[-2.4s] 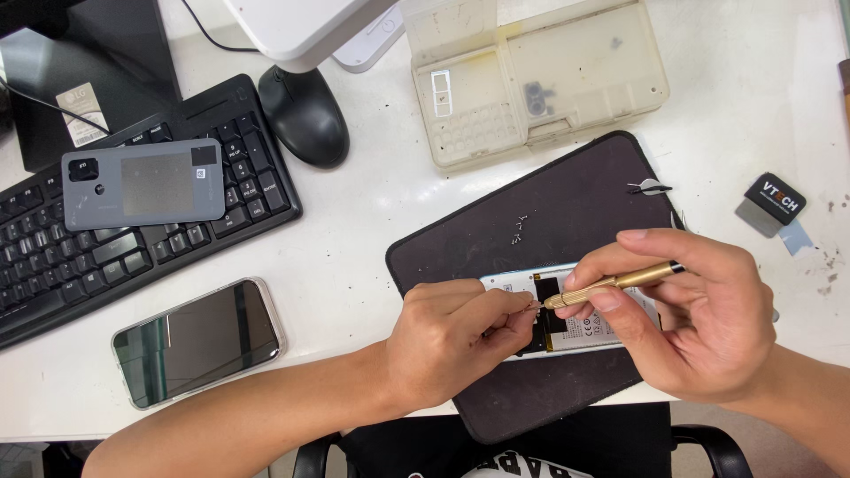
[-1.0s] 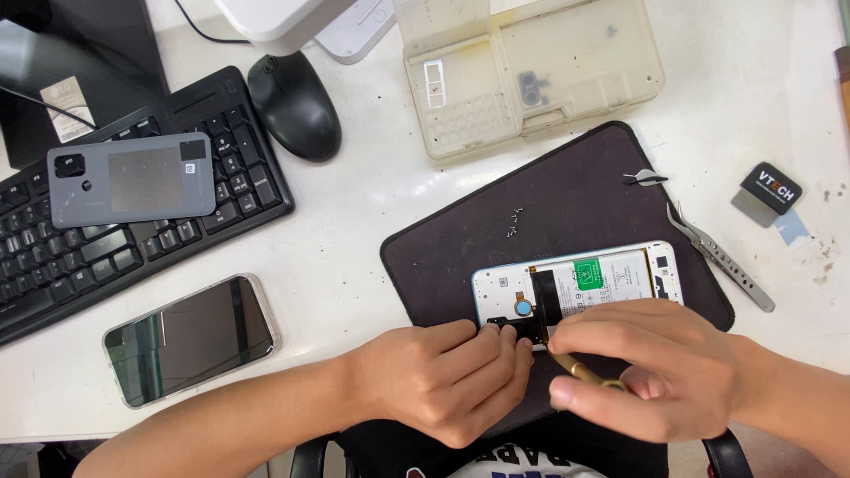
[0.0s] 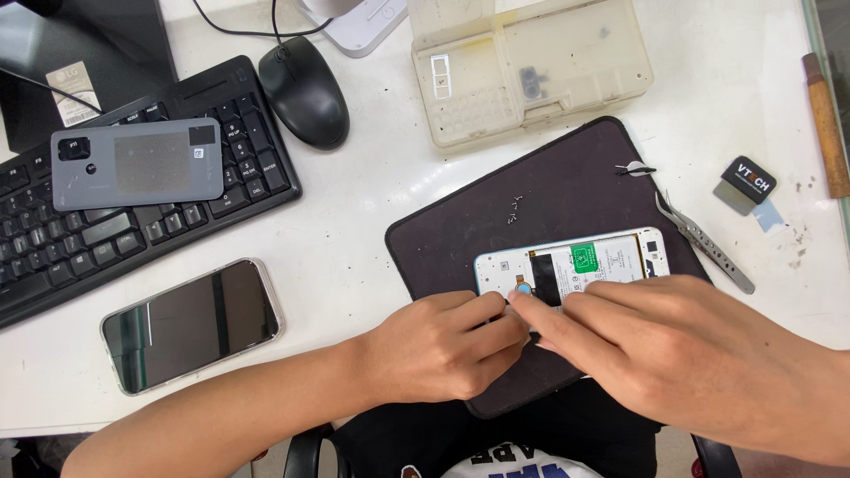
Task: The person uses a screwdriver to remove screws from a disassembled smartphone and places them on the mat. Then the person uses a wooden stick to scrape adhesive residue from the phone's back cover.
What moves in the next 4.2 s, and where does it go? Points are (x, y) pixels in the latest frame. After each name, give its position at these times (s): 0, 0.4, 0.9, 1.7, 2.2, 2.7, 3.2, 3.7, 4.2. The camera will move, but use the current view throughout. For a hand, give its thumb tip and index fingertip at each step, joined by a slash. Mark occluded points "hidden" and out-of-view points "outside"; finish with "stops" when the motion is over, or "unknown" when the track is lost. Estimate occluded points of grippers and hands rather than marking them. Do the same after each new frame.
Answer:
gold precision screwdriver: (577, 348) (574, 350) (603, 325) (609, 310) (604, 313) (601, 312) (595, 314) (592, 349) (563, 342)
left hand: (505, 348)/(511, 339) (501, 340)/(499, 335) (511, 325)/(511, 304) (519, 310)/(509, 302) (519, 309)/(509, 302) (519, 311)/(509, 303) (524, 310)/(514, 300) (493, 340)/(511, 329) (491, 333)/(517, 308)
right hand: (590, 346)/(530, 302) (634, 383)/(536, 325) (623, 384)/(546, 335) (602, 325)/(657, 260) (597, 332)/(638, 269) (594, 329)/(636, 266) (582, 328)/(620, 271) (573, 360)/(597, 334) (553, 358)/(575, 325)

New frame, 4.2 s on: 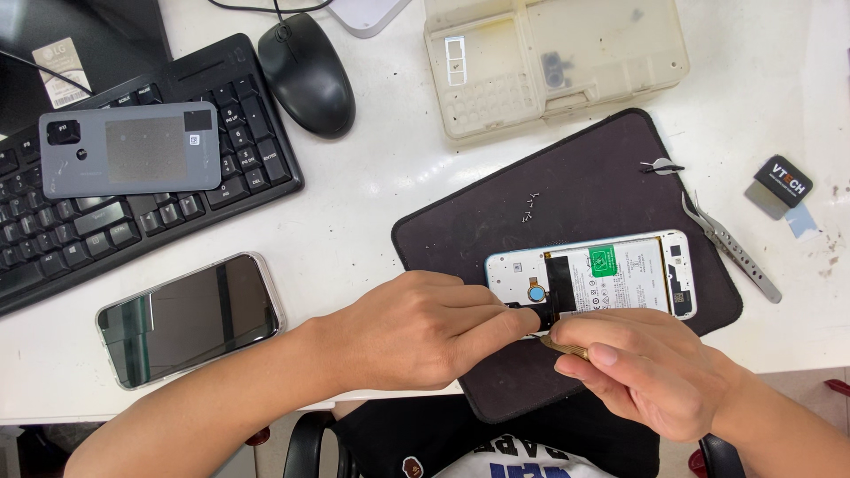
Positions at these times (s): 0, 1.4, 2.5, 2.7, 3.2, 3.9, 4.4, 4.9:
gold precision screwdriver: (574, 351) (562, 345) (557, 354) (601, 363) (599, 187) (577, 213) (596, 199) (668, 123)
left hand: (497, 340)/(526, 314) (466, 343)/(508, 316) (480, 342)/(508, 316) (473, 342)/(502, 320) (478, 342)/(505, 317) (505, 348)/(530, 310) (505, 348)/(526, 310) (495, 349)/(529, 306)
right hand: (561, 363)/(591, 337) (579, 371)/(536, 337) (592, 390)/(530, 341) (620, 371)/(570, 335) (585, 185)/(607, 119) (592, 212)/(559, 171) (597, 200)/(573, 175) (737, 72)/(653, 91)

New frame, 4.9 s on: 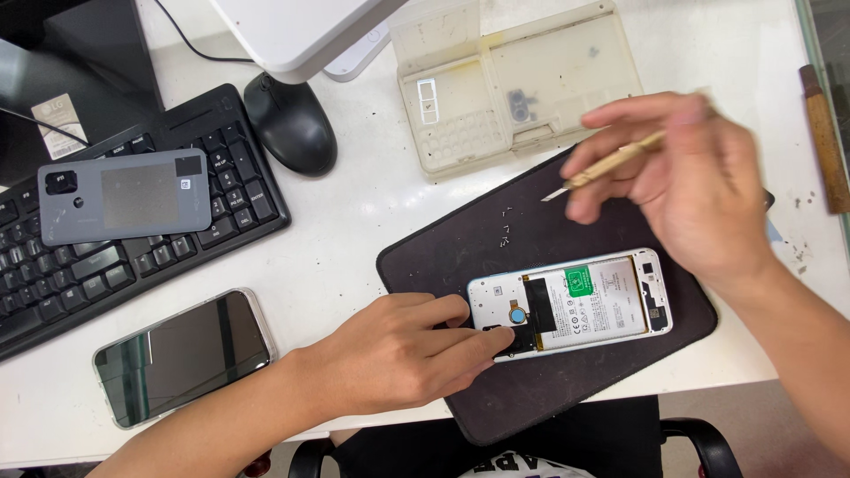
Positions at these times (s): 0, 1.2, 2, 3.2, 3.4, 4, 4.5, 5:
gold precision screwdriver: (619, 157) (583, 187) (594, 176) (530, 326) (530, 327) (498, 365) (508, 367) (503, 349)
left hand: (478, 372)/(506, 330) (493, 311)/(485, 279) (485, 358)/(490, 336) (478, 370)/(459, 329) (478, 374)/(462, 325) (476, 373)/(460, 314) (478, 386)/(476, 281) (477, 377)/(476, 289)
right hand: (671, 113)/(604, 128) (572, 197)/(606, 111) (579, 185)/(612, 113) (511, 343)/(497, 305) (512, 346)/(499, 320) (514, 394)/(481, 376) (539, 397)/(478, 360) (539, 368)/(476, 334)

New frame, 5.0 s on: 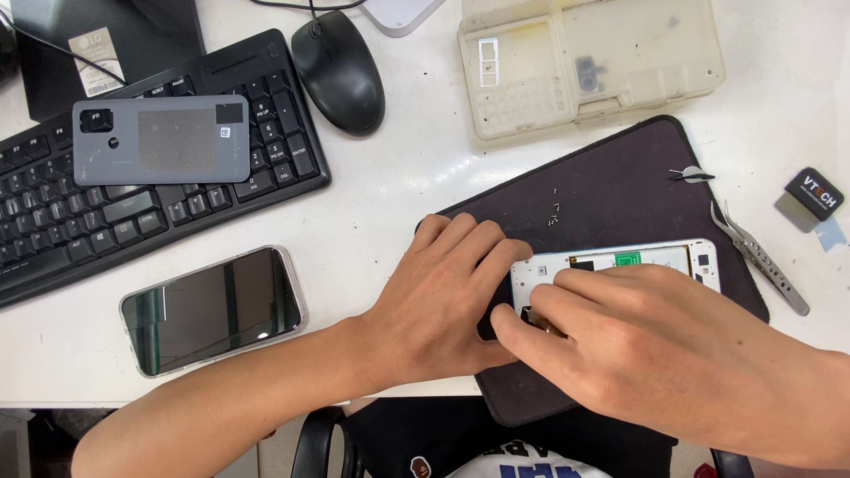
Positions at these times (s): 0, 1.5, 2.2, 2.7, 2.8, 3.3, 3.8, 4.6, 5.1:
gold precision screwdriver: (545, 324) (773, 191) (629, 145) (610, 230) (586, 239) (572, 249) (571, 246) (563, 323) (554, 318)
left hand: (516, 350)/(524, 260) (534, 360)/(518, 261) (534, 362)/(518, 263) (532, 362)/(519, 258) (532, 361)/(519, 260) (531, 359)/(520, 261) (533, 357)/(518, 260) (527, 363)/(519, 262) (527, 348)/(517, 259)
right hand: (581, 347)/(516, 307) (725, 202)/(714, 172) (611, 153)/(649, 82) (590, 236)/(621, 153) (569, 252)/(591, 170) (548, 264)/(564, 183) (549, 264)/(565, 181) (560, 337)/(543, 323) (572, 370)/(539, 324)

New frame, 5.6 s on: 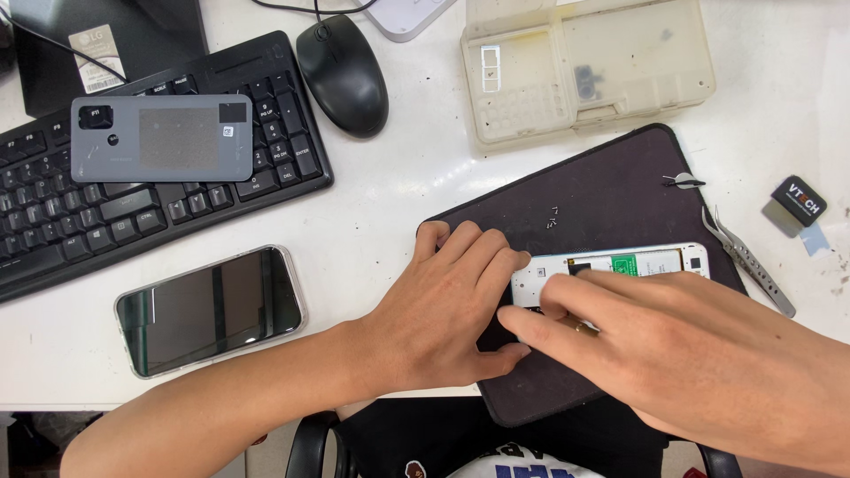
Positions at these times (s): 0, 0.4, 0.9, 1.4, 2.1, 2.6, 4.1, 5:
gold precision screwdriver: (574, 323) (561, 327) (560, 321) (690, 171) (592, 251) (620, 226) (638, 174) (658, 150)
left hand: (515, 365)/(521, 268) (510, 361)/(522, 269) (517, 361)/(519, 269) (516, 358)/(520, 265) (536, 379)/(530, 232) (534, 375)/(532, 235) stops
right hand: (599, 351)/(533, 311) (609, 364)/(530, 317) (617, 350)/(529, 304) (669, 179)/(753, 88) (593, 250)/(561, 217) (622, 230)/(589, 200) (601, 188)/(656, 107) (630, 157)/(682, 74)

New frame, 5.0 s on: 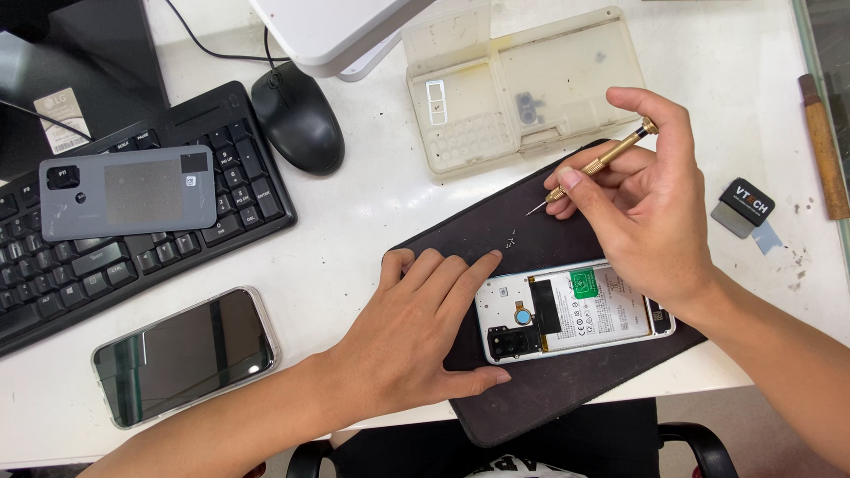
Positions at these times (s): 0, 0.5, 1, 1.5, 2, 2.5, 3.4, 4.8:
gold precision screwdriver: (594, 166) (600, 296) (564, 322) (529, 347) (495, 371) (511, 371) hidden (586, 188)
left hand: (502, 391)/(488, 258) (488, 384)/(491, 274) (480, 374)/(493, 271) (481, 376)/(491, 274) (481, 378)/(494, 275) (467, 377)/(492, 276) (471, 366)/(496, 262) (495, 311)/(486, 277)
right hand: (571, 174)/(605, 97) (562, 297)/(590, 226) (504, 379)/(505, 344) (498, 384)/(493, 351) (538, 441)/(499, 404) (551, 397)/(496, 364) (511, 431)/(487, 367) (580, 193)/(587, 136)

